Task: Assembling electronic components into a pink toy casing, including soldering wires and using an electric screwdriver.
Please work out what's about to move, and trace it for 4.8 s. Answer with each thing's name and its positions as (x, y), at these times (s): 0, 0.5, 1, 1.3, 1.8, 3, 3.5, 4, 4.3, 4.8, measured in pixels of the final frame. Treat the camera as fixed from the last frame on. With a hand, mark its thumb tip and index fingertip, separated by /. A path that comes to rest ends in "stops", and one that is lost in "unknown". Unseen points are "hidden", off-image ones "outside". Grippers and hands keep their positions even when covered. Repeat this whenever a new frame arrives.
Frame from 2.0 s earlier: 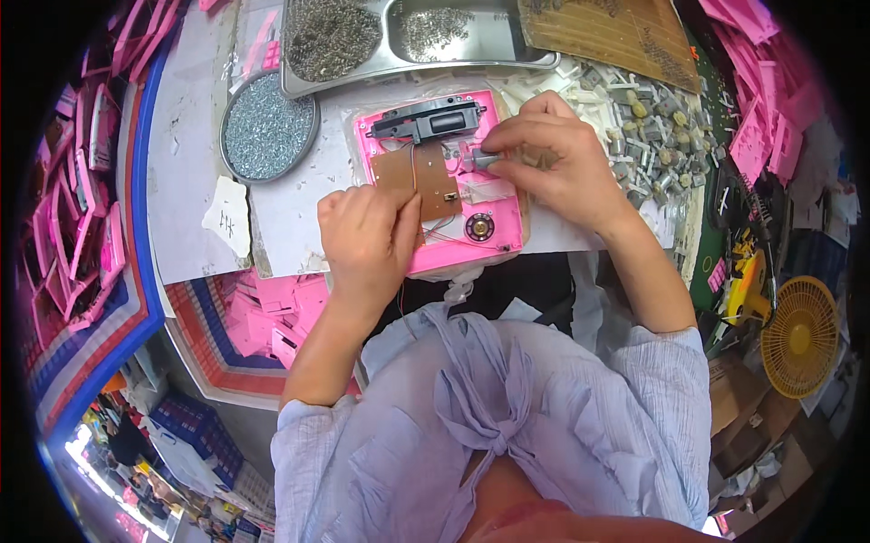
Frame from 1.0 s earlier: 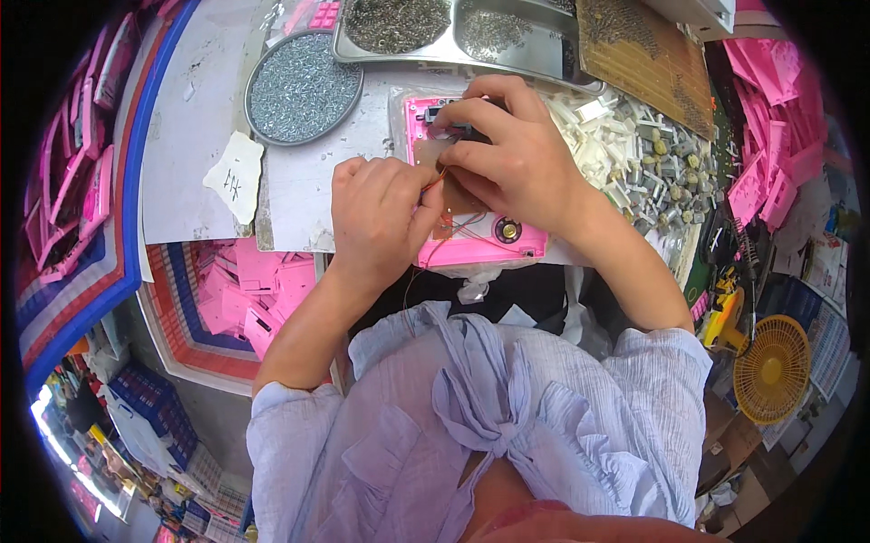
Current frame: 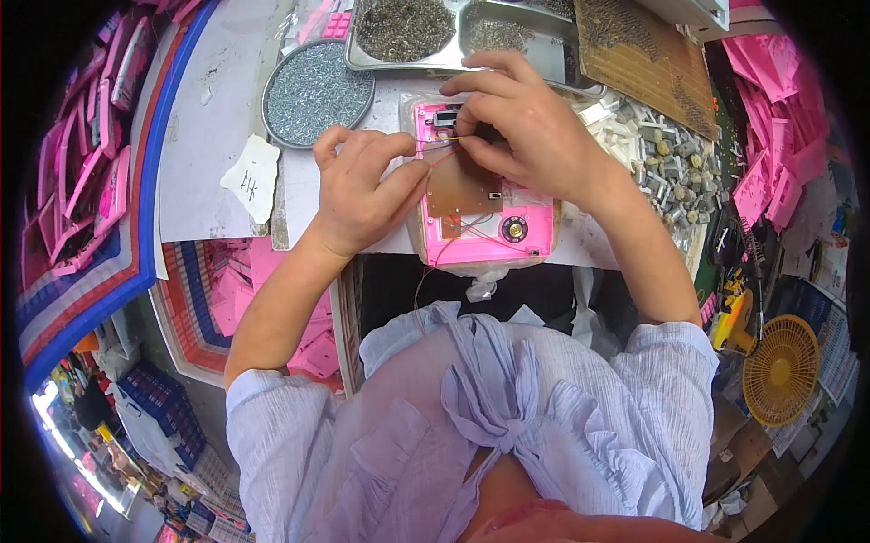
black soldering iron: hidden hidden hidden hidden hidden (732, 307) (635, 236) (625, 243) (620, 241) (617, 239)
left hand: (420, 175)/(427, 165) (419, 183)/(414, 177) (475, 171)/(492, 146) (439, 149)/(452, 136) (512, 159)/(517, 148) (507, 170)/(504, 159) (510, 176)/(515, 166) stops
right hand: (469, 136)/(471, 125) (433, 137)/(429, 119) (504, 171)/(505, 160) (499, 171)/(500, 161) (540, 160)/(550, 149) (737, 325)/(734, 316) (614, 231)/(635, 214) (602, 235)/(622, 221) (596, 234)/(615, 220) (593, 230)/(613, 216)

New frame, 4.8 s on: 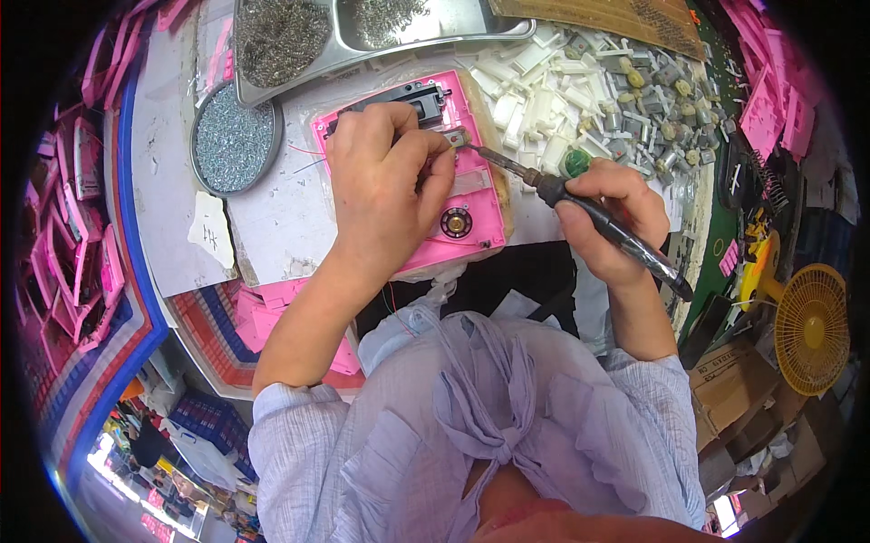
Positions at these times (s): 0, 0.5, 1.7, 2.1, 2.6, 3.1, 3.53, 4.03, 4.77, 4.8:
black soldering iron: (585, 212) (573, 230) (576, 211) (565, 207) (585, 219) (607, 219) (557, 155) (433, 84) stops
left hand: (441, 156)/(437, 147) (441, 155)/(437, 148) (446, 147)/(439, 141) (449, 145)/(442, 141) (450, 145)/(440, 146) (365, 171)/(337, 137) (380, 141)/(370, 133) (388, 148)/(389, 135) stops
right hand: (552, 205)/(573, 184) (545, 218)/(568, 203) (544, 202)/(569, 181) (533, 200)/(557, 179) (555, 212)/(581, 195) (577, 205)/(604, 190) (508, 168)/(539, 113) (387, 127)/(382, 47) (401, 128)/(394, 49) (401, 128)/(395, 49)

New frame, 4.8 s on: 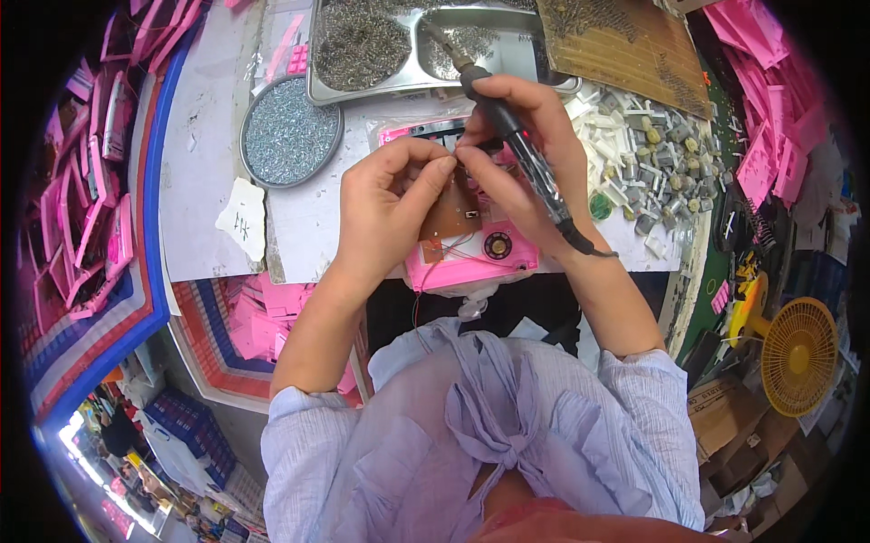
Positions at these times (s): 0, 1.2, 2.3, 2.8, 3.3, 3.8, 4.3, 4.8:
black soldering iron: (506, 125) (566, 235) (555, 237) (557, 235) (552, 228) (562, 233) (580, 241) (634, 232)
left hand: (446, 165)/(446, 161) (447, 172)/(437, 164) (448, 171)/(438, 164) (448, 170)/(438, 166) (445, 165)/(437, 163) (447, 166)/(439, 164) (449, 165)/(439, 169) (496, 211)/(506, 199)
right hand: (466, 154)/(480, 85) (545, 234)/(561, 211) (539, 227)/(544, 214) (539, 228)/(547, 212) (532, 221)/(535, 205) (540, 230)/(552, 210) (556, 235)/(574, 215) (609, 230)/(636, 203)

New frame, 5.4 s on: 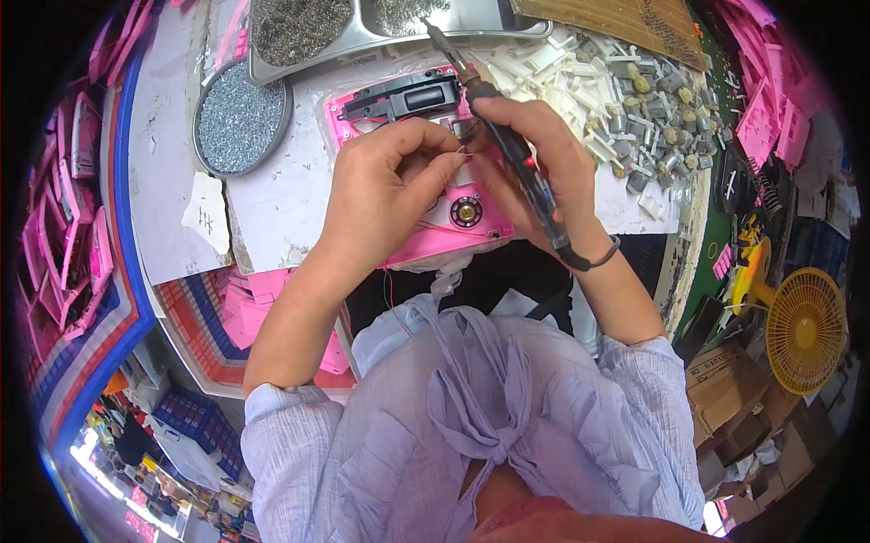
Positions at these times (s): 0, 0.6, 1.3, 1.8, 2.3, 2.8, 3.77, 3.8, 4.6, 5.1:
black soldering iron: (506, 140) (575, 236) (570, 233) (592, 237) (581, 236) (582, 230) (801, 292) (799, 294) (779, 241) (779, 241)
left hand: (455, 163)/(451, 152) (444, 198)/(449, 183) (444, 198)/(451, 183) (445, 204)/(453, 191) (445, 209)/(453, 195) (444, 210)/(455, 198) (446, 221)/(448, 207) (447, 221)/(446, 207) (430, 228)/(454, 197) (425, 220)/(427, 196)
right hand: (482, 156)/(479, 108) (566, 246)/(565, 224) (570, 245)/(565, 220) (581, 248)/(579, 223) (565, 247)/(561, 226) (564, 240)/(562, 214) (771, 257)/(775, 248) (785, 271)/(788, 264) (604, 187)/(604, 165) (479, 220)/(479, 203)

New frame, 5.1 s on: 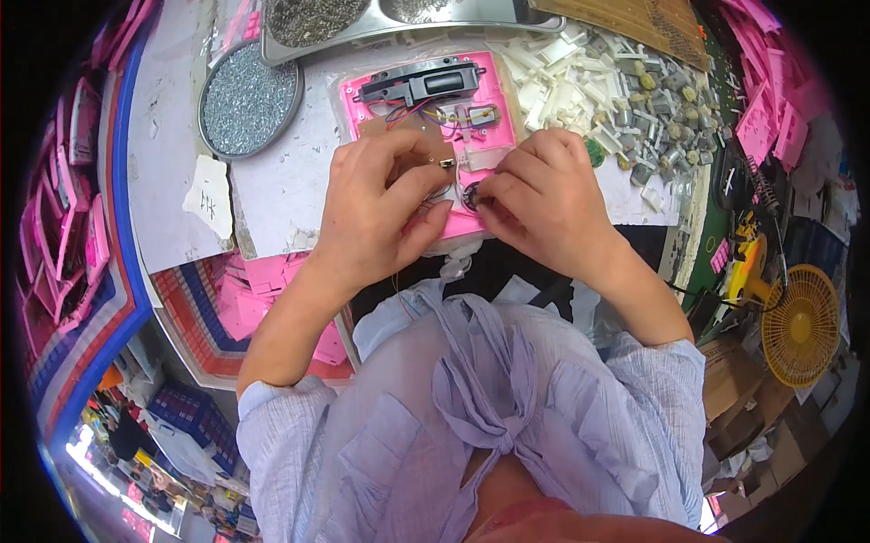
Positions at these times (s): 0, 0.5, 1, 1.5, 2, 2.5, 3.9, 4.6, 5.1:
left hand: (437, 205)/(441, 180) (445, 202)/(450, 180) (434, 175)/(442, 147) (451, 127)/(457, 105) (461, 128)/(463, 111) (473, 113)/(469, 99) (468, 86)/(470, 47) (414, 156)/(341, 73) (395, 187)/(352, 129)
right hand: (490, 206)/(492, 189) (488, 200)/(494, 189) (487, 124)/(519, 115) (491, 110)/(512, 107) (493, 112)/(509, 115) (499, 108)/(513, 115) unknown

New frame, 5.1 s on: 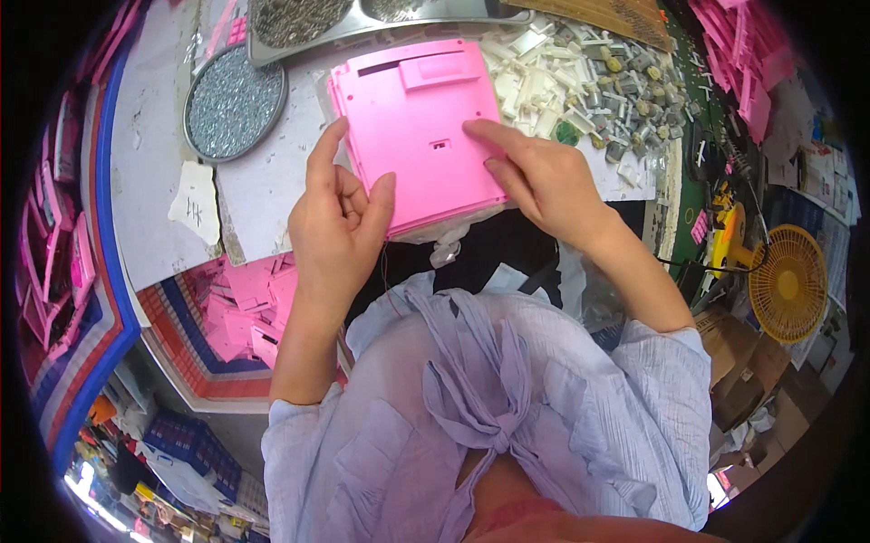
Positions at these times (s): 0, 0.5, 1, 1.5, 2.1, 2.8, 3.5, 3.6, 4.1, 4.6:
left hand: (382, 179)/(339, 124) (383, 197)/(352, 152) (236, 130)/(230, 130) (228, 114)/(223, 127) (286, 116)/(286, 115) (380, 155)/(380, 167) (358, 101)/(315, 129) (338, 94)/(306, 121) (233, 109)/(226, 121) (481, 175)/(467, 168)
right hand: (494, 166)/(475, 125) (496, 182)/(459, 134) (348, 100)/(355, 89) (239, 70)/(246, 65) (463, 50)/(461, 42) (435, 167)/(432, 151) (490, 117)/(490, 104) (482, 119)/(487, 111) (494, 120)/(486, 107) (527, 129)/(521, 111)

